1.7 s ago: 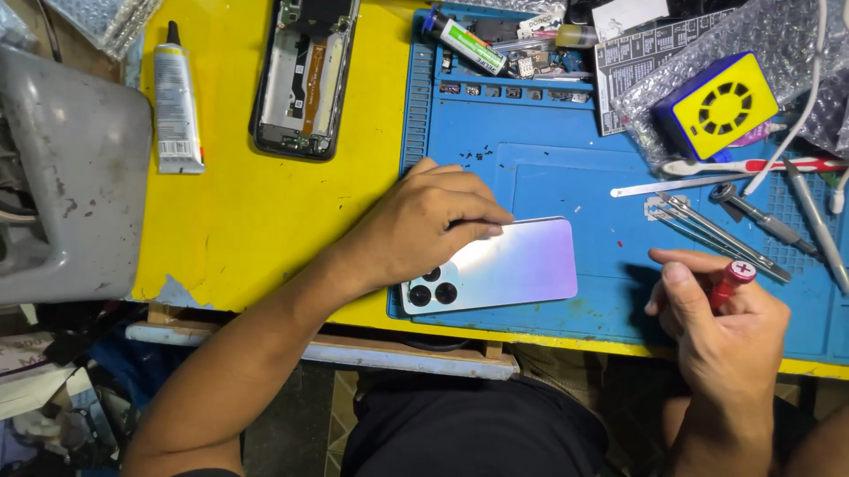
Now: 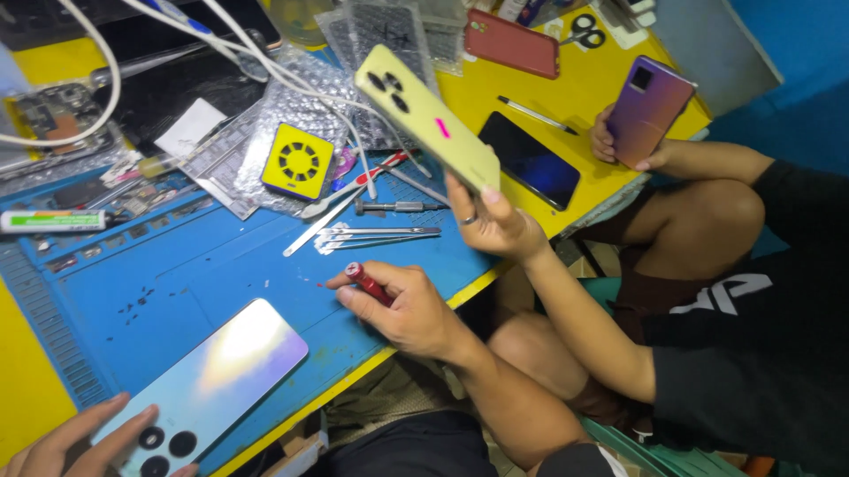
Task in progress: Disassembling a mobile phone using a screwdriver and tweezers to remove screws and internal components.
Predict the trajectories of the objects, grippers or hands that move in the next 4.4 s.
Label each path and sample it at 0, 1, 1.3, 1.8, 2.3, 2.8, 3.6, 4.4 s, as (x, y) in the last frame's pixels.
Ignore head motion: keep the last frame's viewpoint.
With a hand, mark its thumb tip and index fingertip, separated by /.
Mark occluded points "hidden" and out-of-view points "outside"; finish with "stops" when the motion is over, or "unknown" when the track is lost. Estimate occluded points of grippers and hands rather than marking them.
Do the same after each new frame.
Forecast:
red screwdriver: (369, 284) (298, 370) (296, 366) (295, 364) (278, 360) (310, 241) (432, 210) (464, 236)
blue-purple phone back cover: (206, 391) (194, 392) (193, 389) (193, 392) (188, 399) (214, 259) (346, 191) (399, 192)
left hand: (192, 473)/(159, 404) (188, 473)/(111, 402) outside/(118, 406) outside/(131, 417) outside/(122, 419) (42, 365)/(50, 351) (94, 334)/(109, 316) (127, 321)/(138, 326)
right hand: (339, 295)/(325, 288) (294, 361)/(266, 353) (288, 360)/(264, 351) (287, 362)/(264, 350) (276, 395)/(243, 352) (277, 257)/(281, 258) (391, 215)/(400, 216) (435, 238)/(451, 253)

